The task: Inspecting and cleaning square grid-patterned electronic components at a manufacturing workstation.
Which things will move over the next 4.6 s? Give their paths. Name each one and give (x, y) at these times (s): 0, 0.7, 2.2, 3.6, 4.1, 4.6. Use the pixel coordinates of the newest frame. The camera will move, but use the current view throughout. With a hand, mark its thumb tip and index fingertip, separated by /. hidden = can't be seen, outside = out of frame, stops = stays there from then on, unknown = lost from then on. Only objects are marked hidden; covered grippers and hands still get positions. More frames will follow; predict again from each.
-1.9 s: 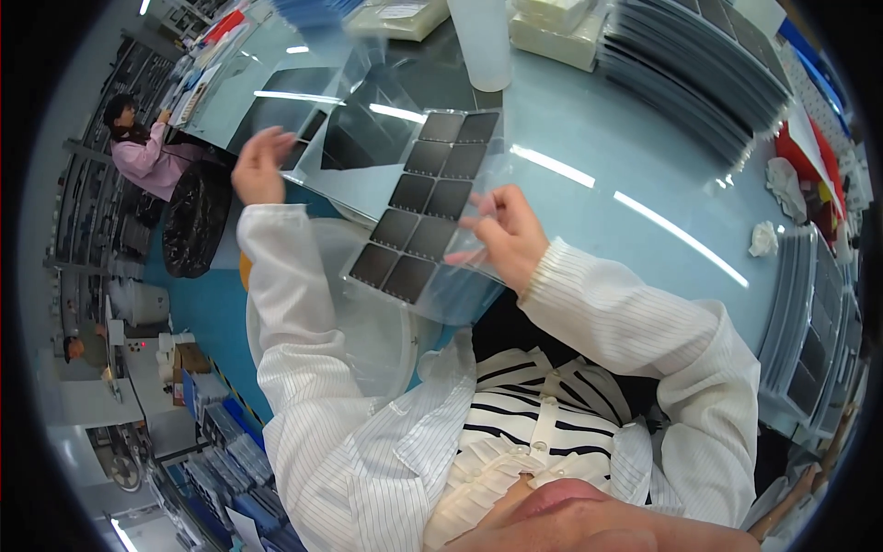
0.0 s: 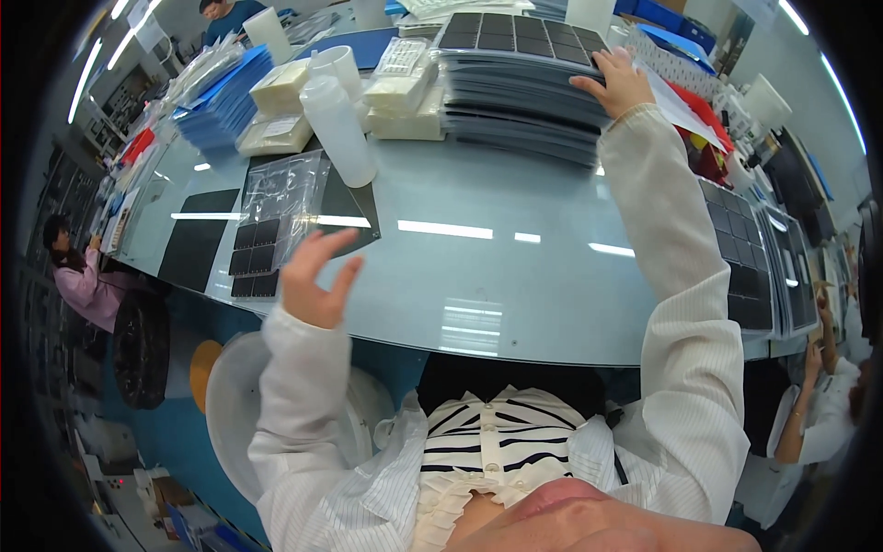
three-column sheet of dark panels: (521, 36) (523, 54) (540, 360) (541, 370) (534, 368) (528, 363)
left hand: (354, 258)/(351, 237) (479, 229)/(493, 235) (467, 340)/(432, 261) (475, 358)/(427, 265) (464, 353)/(414, 262) (459, 342)/(400, 254)
right hand: (589, 76)/(599, 53) (604, 64)/(605, 61) (627, 321)/(624, 324) (633, 329)/(629, 331) (626, 330)/(623, 331) (627, 324)/(620, 317)

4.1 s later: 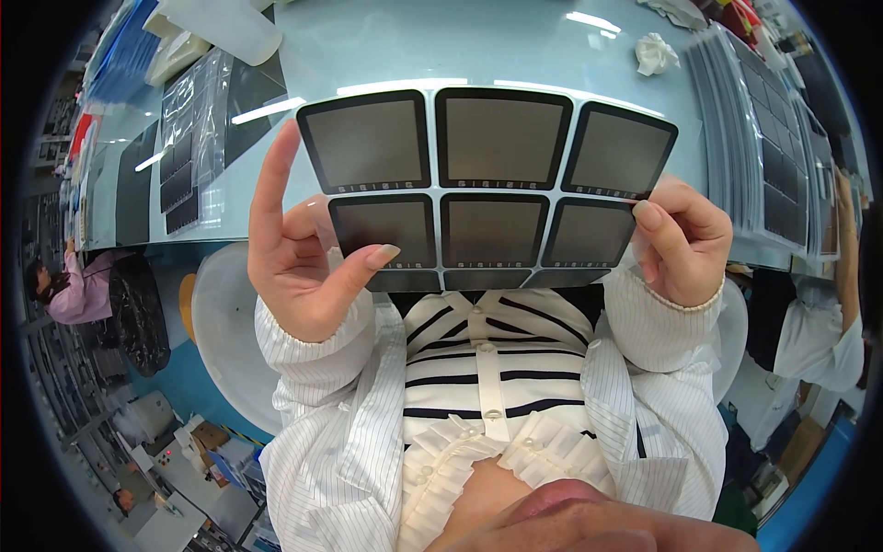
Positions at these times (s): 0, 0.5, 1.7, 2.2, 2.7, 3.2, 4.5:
three-column sheet of dark panels: (491, 270) (478, 265) (519, 223) (543, 229) (565, 223) (578, 173) (489, 145)
left hand: (385, 250)/(286, 132) (375, 234)/(265, 128) (377, 209)/(370, 155) (408, 231)/(355, 130) (441, 250)/(391, 132) (415, 237)/(389, 142) (325, 216)/(287, 137)
right hand: (641, 211)/(636, 213) (645, 206)/(635, 192) (707, 142)/(699, 115) (722, 150)/(708, 120) (731, 147)/(715, 111) (770, 113)/(751, 69) (729, 40)/(700, 30)

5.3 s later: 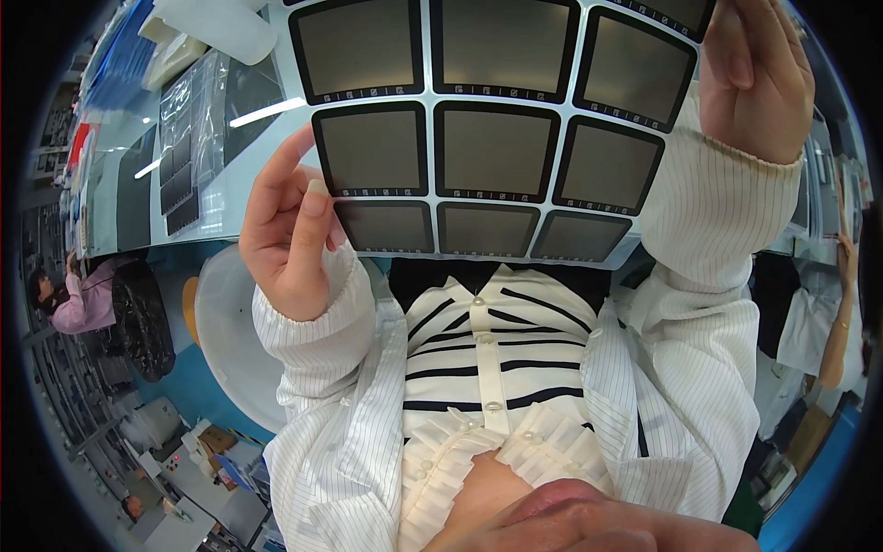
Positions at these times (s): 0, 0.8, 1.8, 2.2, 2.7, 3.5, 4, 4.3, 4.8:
three-column sheet of dark panels: (502, 50) (587, 22) (604, 17) (553, 18) (526, 19) (501, 94) (507, 103) (509, 104) (503, 110)
left hand: (313, 193)/(295, 130) (367, 194)/(355, 128) (385, 193)/(366, 122) (349, 188)/(334, 121) (345, 194)/(335, 132) (366, 242)/(364, 162) (370, 251)/(367, 168) (371, 250)/(372, 168) (374, 259)/(367, 172)

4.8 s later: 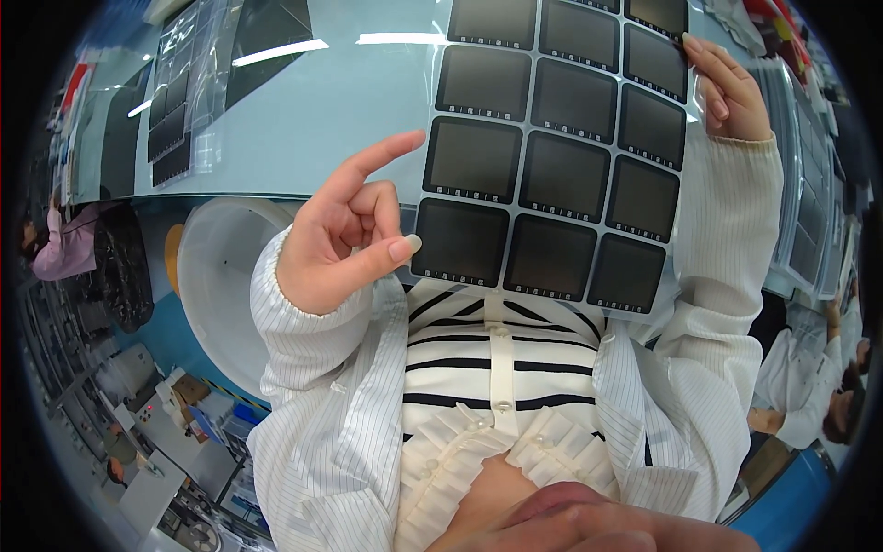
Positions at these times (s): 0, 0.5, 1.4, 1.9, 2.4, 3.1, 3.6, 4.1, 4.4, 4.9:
three-column sheet of dark panels: (574, 101) (577, 102) (542, 127) (534, 126) (535, 115) (521, 114) stops
crumpled white wiping cloth: hidden hidden (719, 57) (719, 57) (719, 57) (703, 41) (546, 33) (536, 22) outside outside
left hand: (407, 246)/(407, 139) (410, 243)/(412, 136) (380, 270)/(380, 168) (386, 261)/(385, 167) (392, 247)/(388, 153) (391, 233)/(396, 174) (402, 167)/(422, 111) (407, 169)/(425, 108) (406, 170)/(422, 111) (414, 170)/(422, 102)
right hand: (705, 51)/(686, 36) (706, 54)/(684, 39) (675, 58)/(660, 56) (663, 64)/(650, 52) (646, 63)/(642, 48) (705, 52)/(715, 39) (563, 58)/(560, 31) (555, 54)/(551, 21) (495, 27)/(491, 6) (507, 32)/outside

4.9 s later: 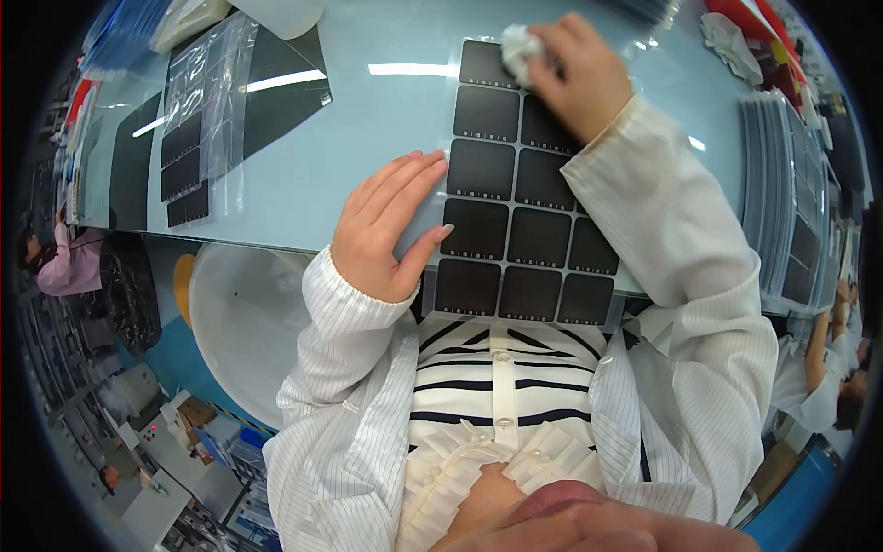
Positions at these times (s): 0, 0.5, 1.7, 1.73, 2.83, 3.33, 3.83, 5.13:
three-column sheet of dark panels: (544, 179) (544, 179) (544, 179) (544, 179) (497, 176) (506, 168) (518, 165) (390, 53)
crumpled white wiping cloth: (521, 52) (504, 59) (501, 161) (517, 137) (510, 231) (524, 247) (698, 132) hidden
left hand: (432, 227)/(440, 165) (433, 219)/(414, 144) (396, 191)/(427, 144) (398, 190)/(427, 140) (458, 288)/(478, 273) (437, 291)/(460, 274) (410, 239)/(426, 265) (295, 125)/(304, 115)
right hand: (516, 87)/(509, 53) (497, 86)/(495, 53) (502, 166)/(492, 134) (515, 121)/(511, 89) (522, 199)/(516, 169) (540, 232)/(532, 205) (696, 127)/(716, 115) unknown

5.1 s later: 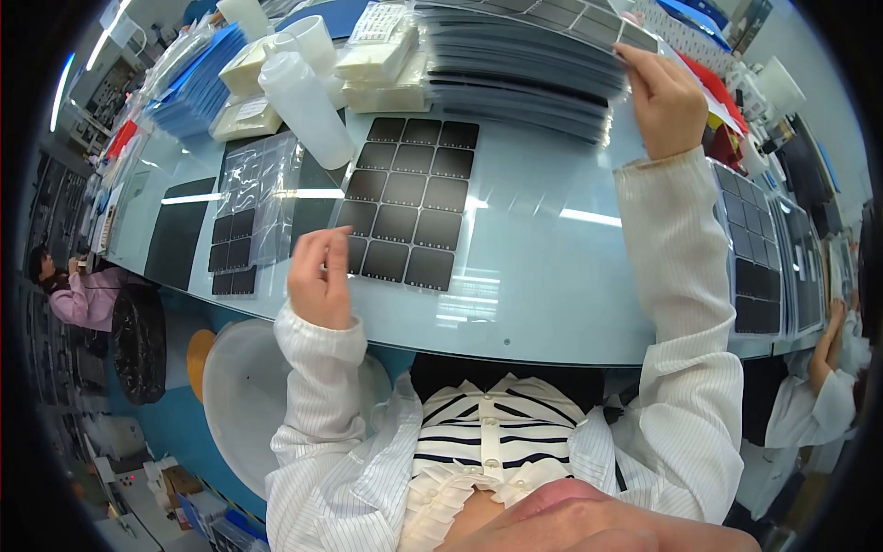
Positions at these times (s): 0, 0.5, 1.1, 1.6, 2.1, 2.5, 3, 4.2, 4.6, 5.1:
three-column sheet of dark panels: (545, 14) (475, 289) (555, 332) (545, 354) (554, 372) (572, 370) (594, 369) (594, 384) (554, 382) (550, 377)
left hand: (338, 239)/(342, 232) (367, 211)/(484, 192) (476, 294)/(493, 243) (467, 300)/(489, 264) (465, 323)/(486, 298) (488, 341)/(506, 322) (518, 350)/(532, 332) (531, 360)/(548, 340) (471, 329)/(479, 307) (450, 318)/(462, 298)
right hand: (630, 65)/(622, 47) (636, 271)/(628, 253) (691, 251)/(701, 240) (648, 309)/(646, 303) (660, 326)/(663, 317) (671, 336)/(676, 328) (693, 326)/(695, 320) (693, 347)/(702, 338) (653, 347)/(672, 333) (662, 328)/(671, 320)

